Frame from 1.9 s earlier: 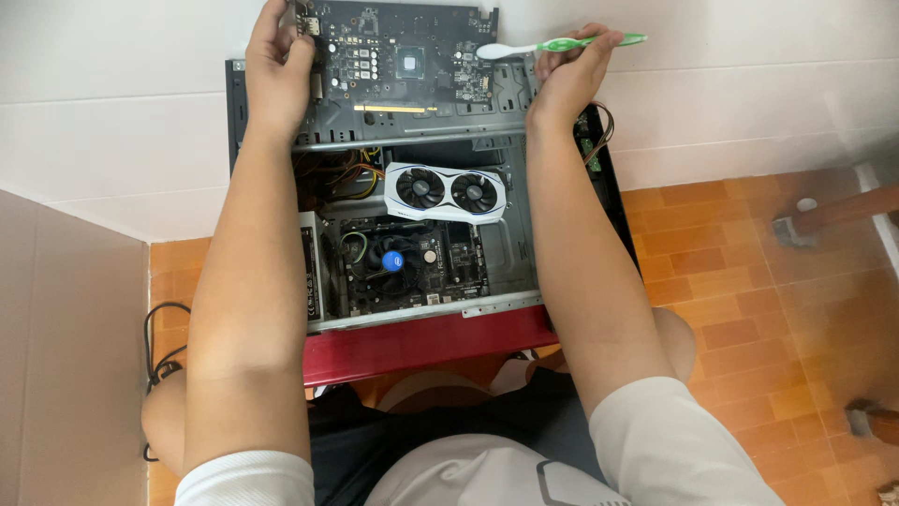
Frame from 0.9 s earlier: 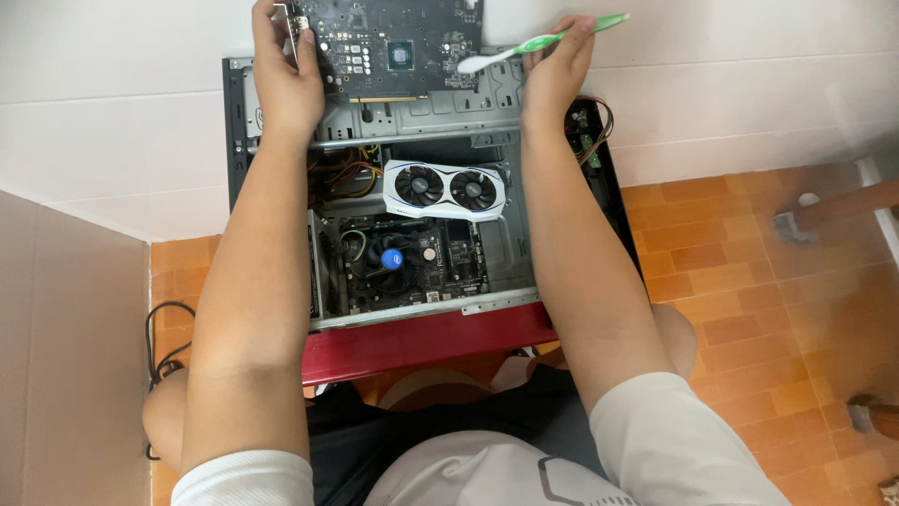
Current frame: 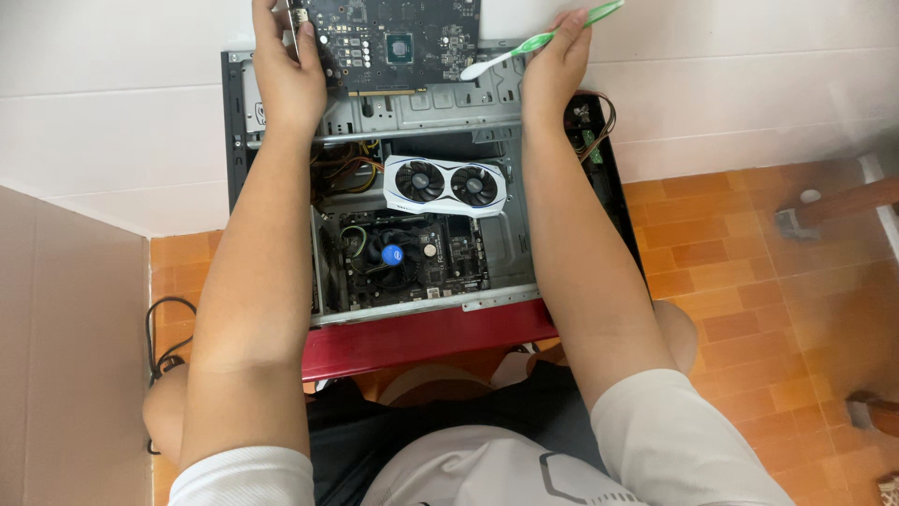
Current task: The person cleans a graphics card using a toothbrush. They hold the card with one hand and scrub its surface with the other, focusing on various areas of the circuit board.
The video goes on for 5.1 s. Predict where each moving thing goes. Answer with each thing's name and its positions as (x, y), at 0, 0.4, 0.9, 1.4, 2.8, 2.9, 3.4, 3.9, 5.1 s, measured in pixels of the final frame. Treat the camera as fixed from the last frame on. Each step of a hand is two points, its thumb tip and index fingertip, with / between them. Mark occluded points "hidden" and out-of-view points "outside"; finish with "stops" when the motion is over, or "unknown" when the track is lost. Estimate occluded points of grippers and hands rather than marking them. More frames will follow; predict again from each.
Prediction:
green and white toothbrush: (541, 39) (540, 39) (546, 39) (550, 36) (535, 41) (541, 42) (528, 39) (533, 38) (524, 29)
right hand: (586, 16)/(552, 33) (585, 15)/(553, 31) (590, 16)/(556, 32) (597, 16)/(560, 31) (576, 15)/(545, 30) (585, 17)/(553, 34) (564, 10)/(537, 29) (570, 12)/(543, 28) (560, 9)/(534, 22)

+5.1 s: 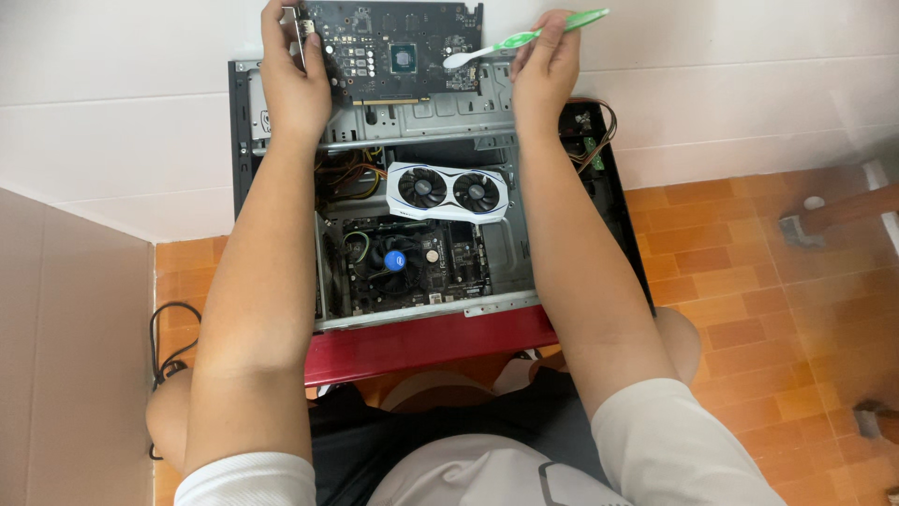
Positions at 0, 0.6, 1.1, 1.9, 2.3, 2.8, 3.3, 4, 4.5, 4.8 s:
green and white toothbrush: (525, 38) (527, 42) (542, 29) (540, 34) (547, 40) stops
right hand: (560, 19)/(535, 31) (560, 20)/(536, 35) (586, 22)/(556, 25) (585, 20)/(553, 29) (590, 24)/(560, 34) (590, 27)/(560, 40) (594, 24)/(564, 43) (600, 29)/(565, 38) (593, 28)/(559, 37) (587, 24)/(555, 34)

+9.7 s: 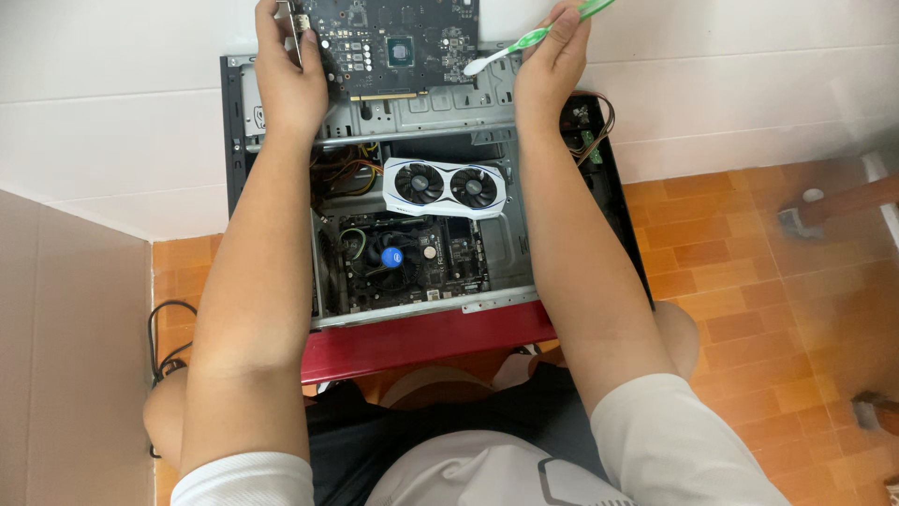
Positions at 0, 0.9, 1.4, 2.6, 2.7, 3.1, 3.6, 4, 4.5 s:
right hand: (577, 19)/(545, 29) (580, 19)/(548, 27) (567, 11)/(563, 13) (567, 13)/(538, 33) (567, 13)/(539, 33) (549, 13)/(527, 32) (549, 13)/(528, 28) (562, 13)/(533, 29) (559, 11)/(542, 34)

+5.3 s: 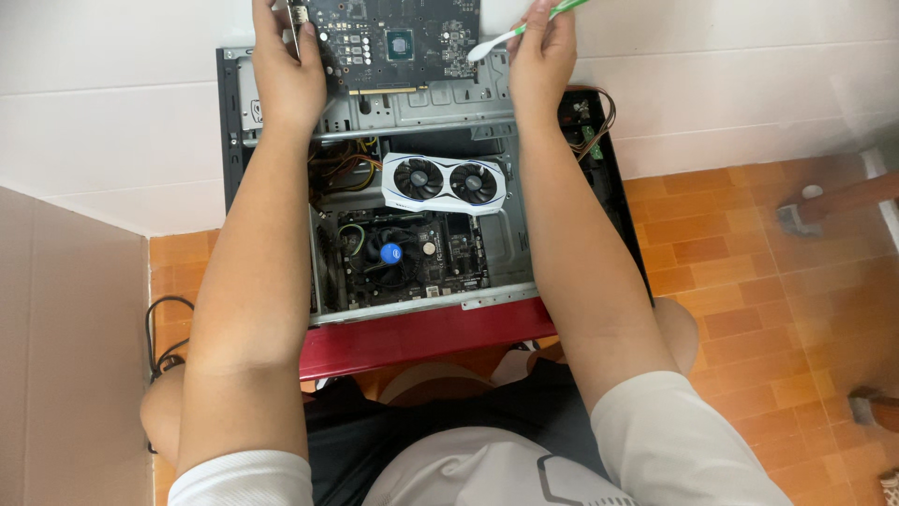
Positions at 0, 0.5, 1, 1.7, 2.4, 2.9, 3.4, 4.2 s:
green and white toothbrush: (532, 24) (530, 24) (537, 21) (530, 25) (532, 24) (532, 26) (550, 17) (544, 19)

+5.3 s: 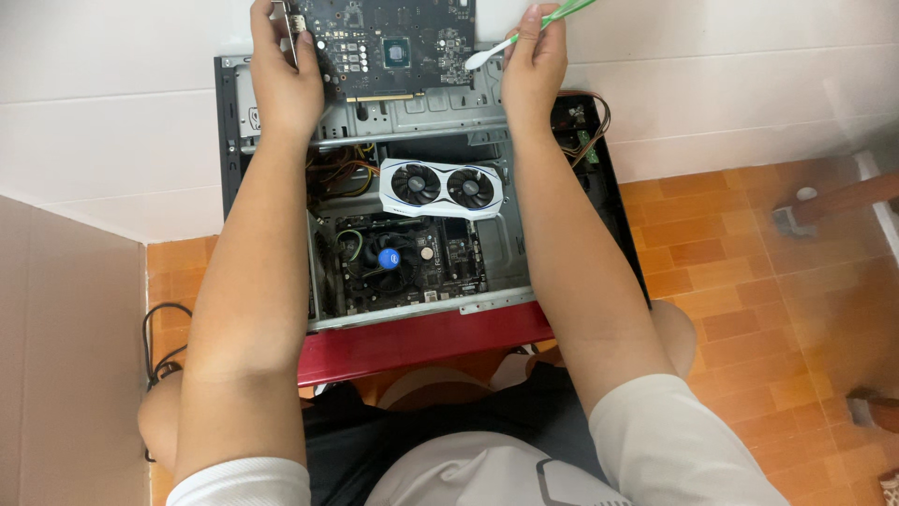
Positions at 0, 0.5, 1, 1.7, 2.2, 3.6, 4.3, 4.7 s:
green and white toothbrush: (534, 29) (527, 32) (526, 34) (506, 35) (512, 34) (524, 28) (540, 25) (534, 26)
right hand: (537, 13)/(521, 21) (532, 13)/(515, 29) (532, 13)/(513, 37) (505, 20)/(493, 35) (516, 16)/(498, 32) (522, 12)/(509, 27) (537, 13)/(523, 21) (530, 13)/(516, 19)

